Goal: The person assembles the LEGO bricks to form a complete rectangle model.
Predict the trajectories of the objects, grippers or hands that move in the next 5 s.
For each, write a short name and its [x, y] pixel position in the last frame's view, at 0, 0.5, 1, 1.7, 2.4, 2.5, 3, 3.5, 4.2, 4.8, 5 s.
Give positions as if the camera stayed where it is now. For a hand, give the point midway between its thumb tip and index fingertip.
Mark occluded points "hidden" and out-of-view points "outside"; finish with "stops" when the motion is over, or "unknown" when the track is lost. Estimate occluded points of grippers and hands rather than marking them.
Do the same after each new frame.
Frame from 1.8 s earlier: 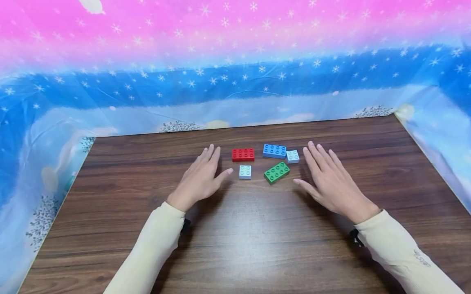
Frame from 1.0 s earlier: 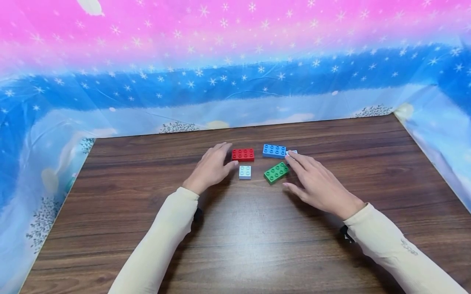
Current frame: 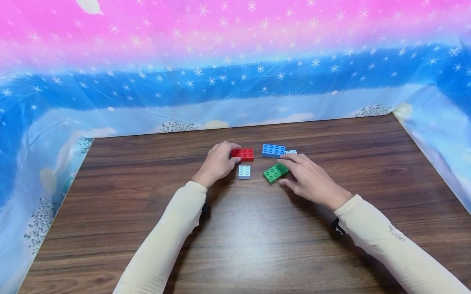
red 2x4 brick: [242, 154] [236, 156] [225, 160] [216, 174] [222, 184] [224, 185] [236, 186] [246, 185] [251, 183] stops
green 2x4 brick: [276, 172] [276, 173] [276, 172] [276, 172] [276, 174] [277, 175] [278, 178] [278, 181] stops
left hand: [236, 152] [230, 153] [220, 158] [211, 171] [216, 182] [218, 182] [230, 183] [239, 182] [244, 181] stops
right hand: [272, 170] [272, 170] [272, 170] [271, 170] [274, 171] [275, 172] [277, 176] [277, 179] stops

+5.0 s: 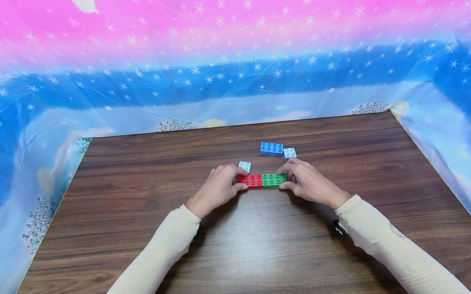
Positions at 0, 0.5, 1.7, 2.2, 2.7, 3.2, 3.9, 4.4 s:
blue 2x4 brick: [272, 149] [272, 149] [272, 149] [272, 148] [272, 149] [272, 147] [271, 151] [268, 162]
left hand: [243, 179] [243, 179] [229, 168] [228, 168] [228, 168] [228, 168] [231, 167] [236, 170]
right hand: [272, 179] [272, 179] [270, 147] [268, 145] [267, 148] [267, 147] [268, 151] [265, 161]

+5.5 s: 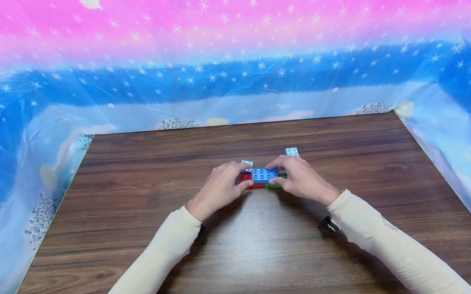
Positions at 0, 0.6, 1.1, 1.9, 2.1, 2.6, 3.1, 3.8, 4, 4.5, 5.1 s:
white 2x2 brick: [292, 153] [292, 153] [292, 153] [292, 153] [292, 153] [292, 153] [292, 154] [292, 154] [292, 154] [291, 159] [288, 169]
right hand: [262, 174] [262, 175] [262, 175] [261, 175] [261, 175] [265, 171] [285, 154] [286, 152] [285, 153] [285, 158] [282, 168]

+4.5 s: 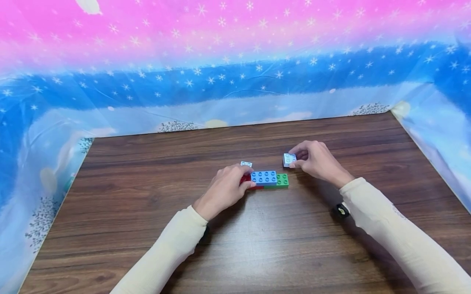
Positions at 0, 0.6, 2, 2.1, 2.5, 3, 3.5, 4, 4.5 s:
white 2x2 brick: [289, 160] [286, 169] [283, 176] stops
left hand: [250, 178] [250, 178] [250, 178] [250, 178] [250, 178] [247, 173] [241, 163] stops
right hand: [284, 159] [281, 169] [277, 175] unknown

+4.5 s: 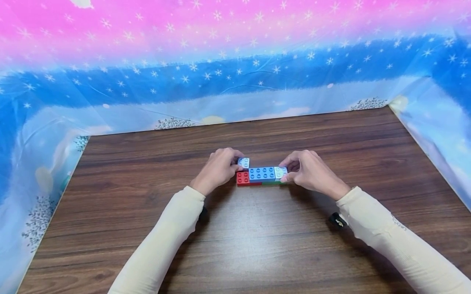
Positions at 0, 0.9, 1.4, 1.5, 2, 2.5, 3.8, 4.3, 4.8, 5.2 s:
white 2x2 brick: [244, 163] [235, 164] [236, 170] [237, 171] [240, 173] [243, 174] [243, 174] [243, 173] [243, 171] [242, 167]
left hand: [239, 161] [231, 163] [232, 169] [233, 170] [236, 173] [238, 173] [239, 174] [239, 173] [237, 170] [237, 165]
right hand: [275, 172] [275, 172] [275, 172] [275, 172] [275, 172] [275, 173] [275, 173] [275, 171] [275, 167] [274, 163]

